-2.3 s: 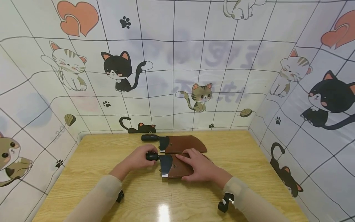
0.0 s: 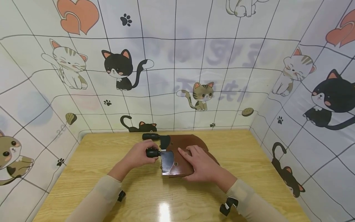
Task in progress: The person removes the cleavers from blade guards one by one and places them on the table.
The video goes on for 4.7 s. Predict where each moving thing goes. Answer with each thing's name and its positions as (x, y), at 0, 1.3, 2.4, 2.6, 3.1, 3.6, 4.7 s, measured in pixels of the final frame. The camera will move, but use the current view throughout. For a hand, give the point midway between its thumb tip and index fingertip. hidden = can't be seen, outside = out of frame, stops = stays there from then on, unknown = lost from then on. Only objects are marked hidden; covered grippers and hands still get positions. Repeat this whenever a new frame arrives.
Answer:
black-handled cleaver: (169, 160) (169, 160) (166, 161) (163, 160) (162, 160) (160, 161) (156, 161)
brown leather blade guard: (193, 163) (194, 163) (199, 163) (200, 162) (200, 161) (202, 163) (205, 163)
left hand: (159, 155) (157, 155) (155, 153) (153, 153) (152, 152) (150, 153) (146, 154)
right hand: (183, 164) (185, 162) (188, 163) (190, 162) (191, 163) (193, 164) (196, 165)

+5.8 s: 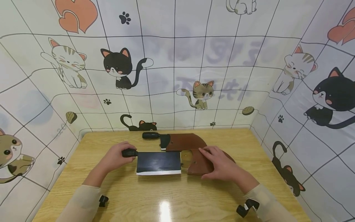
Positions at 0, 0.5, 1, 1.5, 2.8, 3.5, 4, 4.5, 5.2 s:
black-handled cleaver: (148, 162) (144, 162) (142, 165) stops
left hand: (137, 154) (134, 155) (131, 157) (129, 158) (128, 161) (129, 160) (132, 155) (140, 148) (150, 139)
right hand: (203, 163) (207, 164) (209, 165) (208, 167) (204, 168) (203, 168) (202, 162) (197, 155) (188, 147)

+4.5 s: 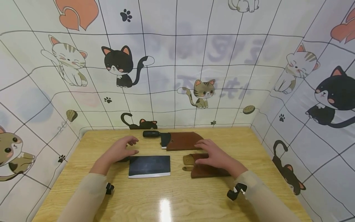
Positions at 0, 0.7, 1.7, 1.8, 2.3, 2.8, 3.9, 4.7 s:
left hand: (140, 146) (151, 137) (160, 134) (160, 134) (161, 134) (161, 134) (162, 131) (162, 131)
right hand: (197, 154) (189, 146) (176, 141) (175, 140) (172, 142) (172, 142) (175, 139) (176, 139)

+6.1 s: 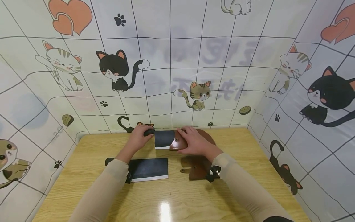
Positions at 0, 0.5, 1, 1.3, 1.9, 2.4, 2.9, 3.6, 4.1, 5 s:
black-handled cleaver: (164, 138) (163, 138) (160, 139) (159, 139) (156, 139) (154, 139) (152, 138) (144, 139) (138, 140) (135, 143)
brown leather blade guard: (192, 139) (193, 140) (195, 140) (195, 140) (198, 139) (199, 139) (200, 138) (203, 138) (205, 138) (206, 140)
left hand: (156, 132) (155, 132) (152, 133) (151, 133) (148, 133) (146, 133) (143, 133) (136, 134) (130, 135) (127, 137)
right hand: (180, 140) (181, 140) (182, 141) (182, 141) (185, 140) (185, 140) (187, 139) (191, 139) (193, 139) (195, 141)

